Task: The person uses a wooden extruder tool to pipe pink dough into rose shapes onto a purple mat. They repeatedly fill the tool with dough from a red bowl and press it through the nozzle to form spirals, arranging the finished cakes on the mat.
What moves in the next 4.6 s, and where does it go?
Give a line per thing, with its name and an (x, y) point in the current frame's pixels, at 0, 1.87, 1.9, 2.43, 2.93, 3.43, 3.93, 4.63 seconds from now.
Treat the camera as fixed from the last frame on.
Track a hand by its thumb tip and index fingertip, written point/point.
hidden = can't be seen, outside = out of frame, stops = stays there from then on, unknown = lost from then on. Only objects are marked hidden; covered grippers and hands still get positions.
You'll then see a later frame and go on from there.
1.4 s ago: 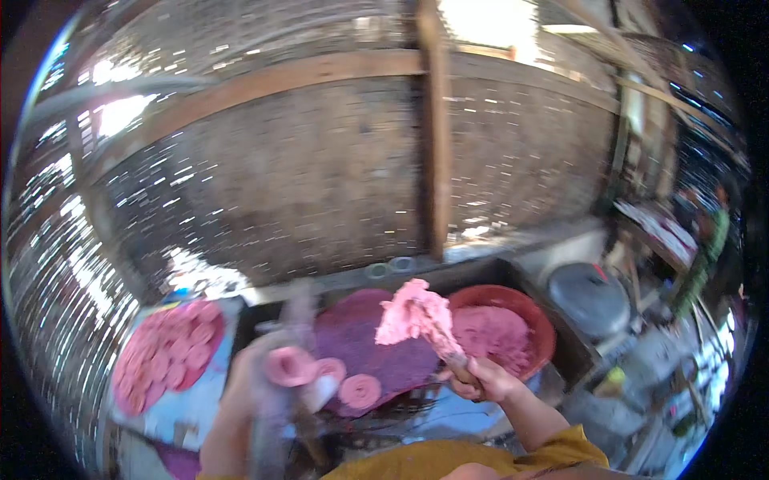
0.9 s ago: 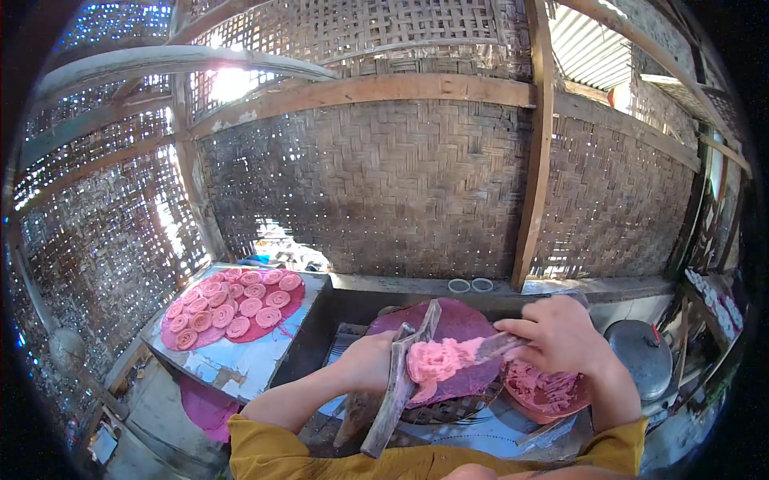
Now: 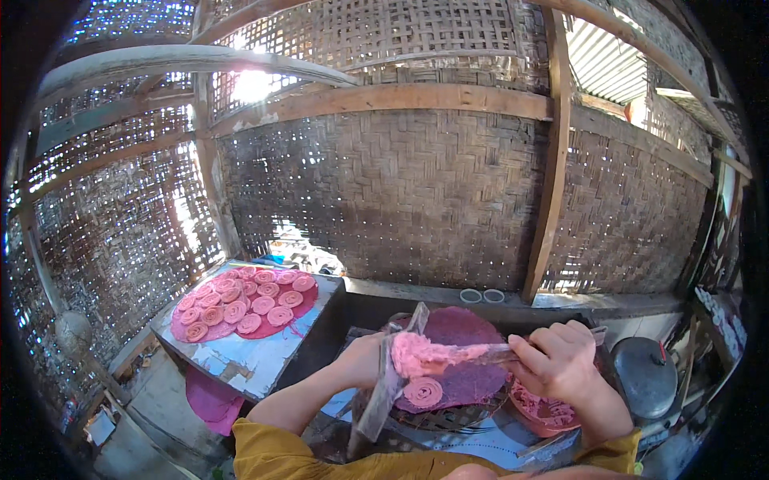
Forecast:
extruder barrel with wooden handle: (394, 364) (396, 367) (397, 367) (387, 374) (443, 312) (480, 302) (479, 301) (421, 300)
white plunger with wooden handle: (361, 422) (352, 410) (352, 411) (407, 393) (452, 374) (489, 392) (497, 365) (473, 375)
wooden dough spatula: (483, 354) (462, 365) (458, 366) (468, 372) (518, 350) (537, 366) (524, 381) (575, 389)
left hand: (408, 372)/(408, 346) (399, 376)/(397, 355) (401, 378)/(399, 357) (411, 372)/(412, 357) (466, 323)/(468, 303) (497, 322)/(498, 302) (503, 319)/(499, 302) (444, 329)/(449, 313)
right hand: (516, 363)/(517, 342) (483, 370)/(490, 367) (478, 371)/(485, 367) (497, 371)/(491, 368) (537, 370)/(546, 360) (551, 373)/(566, 359) (544, 387)/(556, 372) (567, 390)/(583, 383)

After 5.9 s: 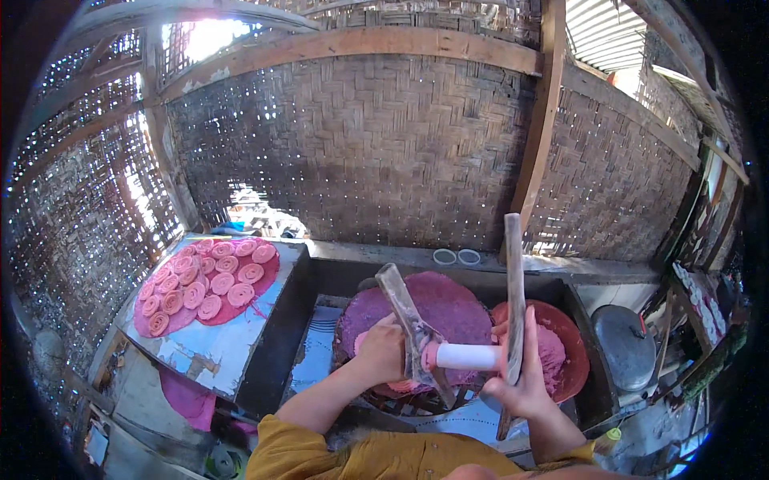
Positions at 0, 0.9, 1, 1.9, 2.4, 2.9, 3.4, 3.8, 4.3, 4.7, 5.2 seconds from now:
extruder barrel with wooden handle: (419, 346) (444, 334) (456, 348) (449, 335) (449, 329) (449, 319) (444, 320) (436, 313) (453, 294) (422, 299) (422, 308)
white plunger with wooden handle: (513, 348) (494, 332) (522, 333) (480, 321) (479, 316) (472, 304) (467, 308) (458, 303) (474, 277) (443, 289) (448, 293)
left hand: (427, 365)/(426, 342) (451, 355)/(461, 316) (440, 346)/(474, 278) (404, 262)/(420, 258) (392, 258)/(410, 254) (380, 258)/(396, 249) (372, 264)/(388, 254) (360, 250)/(379, 243) (379, 215)/(397, 206) (350, 218)/(369, 216) (348, 221)/(389, 209)
right hand: (479, 389)/(529, 308) (507, 392)/(472, 360) (512, 394)/(477, 373) (513, 353)/(487, 357) (528, 359)/(499, 356) (528, 362)/(502, 350) (531, 369)/(505, 357) (514, 362)/(495, 346) (534, 358)/(511, 323) (500, 358)/(480, 335) (501, 361)/(478, 339)

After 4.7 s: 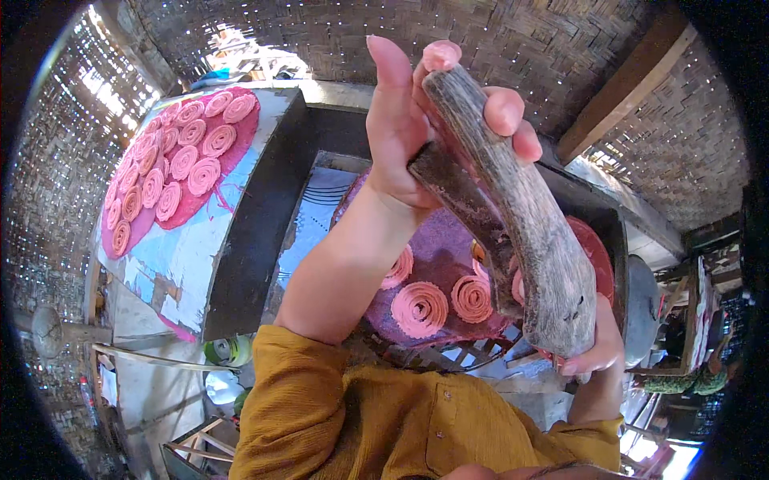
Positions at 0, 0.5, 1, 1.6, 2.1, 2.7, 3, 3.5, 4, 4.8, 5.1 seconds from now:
extruder barrel with wooden handle: (502, 266) (495, 281) (503, 296) (520, 301) (550, 304) (560, 300) (548, 296) (504, 271) (461, 236) (481, 250) (466, 257)
white plunger with wooden handle: (549, 264) (554, 274) (561, 294) (567, 313) (585, 319) (592, 317) (584, 309) (561, 261) (495, 216) (517, 240) (505, 247)
left hand: (368, 50)/(426, 48) (362, 56)/(476, 44) (445, 263)/(443, 258) (454, 291)/(451, 294) (464, 309)/(457, 308) (450, 355)/(473, 313) (470, 326)/(486, 268) (449, 88)/(496, 63) (384, 109)/(414, 90) (372, 94)/(410, 60) (358, 92)/(399, 55)
right hand: (566, 374)/(546, 303) (567, 384)/(540, 308) (564, 385)/(534, 324) (565, 395)/(537, 345) (577, 394)/(552, 346) (586, 387)/(562, 332) (582, 387)/(553, 336) (586, 297)/(527, 277) (526, 250)/(506, 259) (545, 289)/(533, 280) (539, 303)/(532, 295)

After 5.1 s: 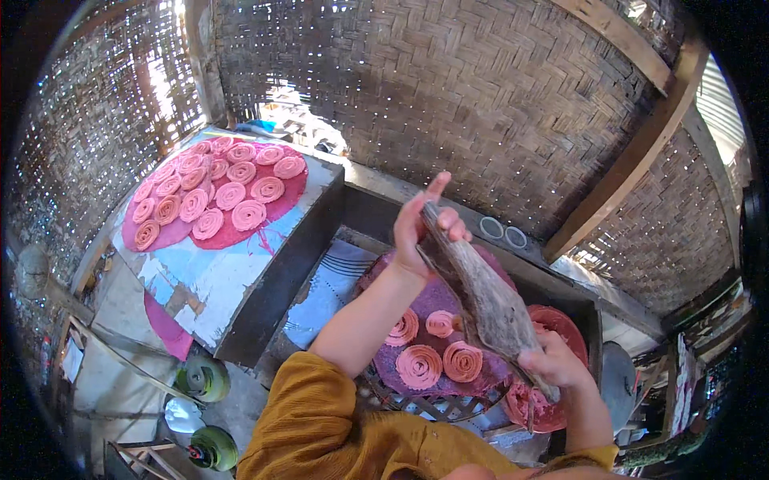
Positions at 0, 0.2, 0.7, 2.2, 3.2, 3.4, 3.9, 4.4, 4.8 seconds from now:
extruder barrel with wooden handle: (467, 318) (472, 303) (467, 317) (502, 303) (515, 339) (511, 340) (533, 326) (536, 332) (533, 310)
white plunger with wooden handle: (496, 312) (506, 300) (499, 313) (530, 309) (536, 330) (533, 334) (557, 333) (559, 343) (555, 320)
left hand: (414, 190)/(445, 169) (417, 183)/(449, 163) (410, 195)/(441, 177) (465, 281)/(468, 265) (499, 233)/(518, 223) (500, 229)/(521, 221) (508, 220)/(535, 219) (512, 227)/(538, 230) (512, 195)/(539, 201)
right hand: (518, 358)/(513, 356) (527, 348)/(524, 350) (516, 359)/(514, 361) (536, 346)/(521, 350) (551, 350)/(534, 356) (551, 353)/(537, 358) (571, 362)/(560, 364) (574, 371)/(562, 382) (567, 349)/(560, 352)

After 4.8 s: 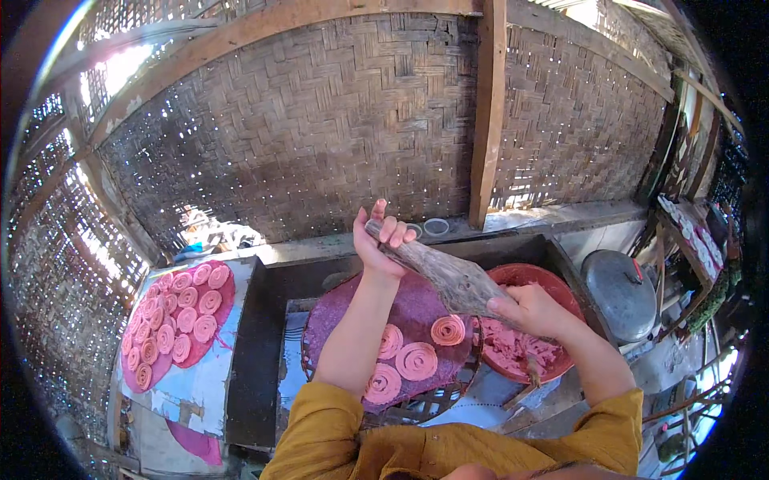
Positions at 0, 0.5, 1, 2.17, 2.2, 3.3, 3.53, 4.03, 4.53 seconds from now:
extruder barrel with wooden handle: (435, 290) (449, 321) (465, 313) (484, 288) (485, 289) (527, 323) (493, 335) (474, 427) (372, 412)
white plunger with wooden handle: (464, 287) (472, 314) (492, 313) (508, 293) (509, 294) (562, 316) (529, 326) outside (579, 417)
left hand: (363, 210)/(381, 201) (377, 231)/(395, 232) (408, 226)/(433, 219) (450, 312)/(445, 312) (453, 319)/(447, 314) (483, 356)/(481, 288) (510, 360)/(508, 316) (457, 408)/(464, 388) (346, 385)/(364, 376)
right hand: (493, 305)/(501, 308) (503, 331)/(507, 339) (517, 334)/(518, 336) (530, 319)/(524, 326) (532, 319)/(524, 326) (583, 383)/(553, 377) (553, 383)/(527, 378) (487, 458)/(473, 478) (639, 378)/(666, 333)

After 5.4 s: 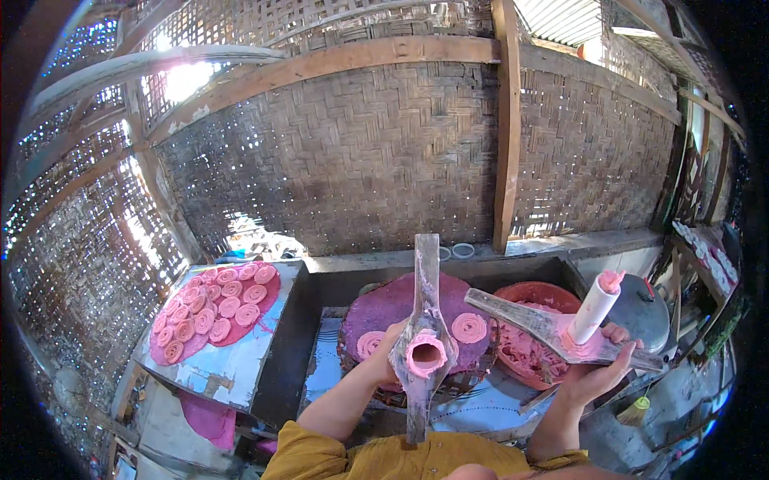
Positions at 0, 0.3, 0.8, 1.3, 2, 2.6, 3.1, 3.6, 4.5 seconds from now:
extruder barrel with wooden handle: (425, 350) (425, 349) (333, 362) stops
white plunger with wooden handle: (577, 340) (548, 335) (397, 385) (395, 385) (394, 386) (395, 384) (393, 383) (394, 385) (398, 387)
left hand: (432, 367)/(435, 335) (432, 353)/(443, 324) (360, 391)/(356, 377) (357, 391)/(361, 374) (349, 389)/(358, 369) (345, 383)/(359, 359) (339, 382)/(357, 356) (331, 384)/(351, 355) (318, 390)/(344, 355)
right hand: (631, 346)/(633, 336) (593, 345)/(596, 333) (488, 374)/(491, 372) (432, 418)/(431, 411) (434, 409)/(435, 402) (422, 410)/(426, 376) (417, 402)/(418, 372) (432, 403)/(431, 389) (454, 385)/(446, 377)

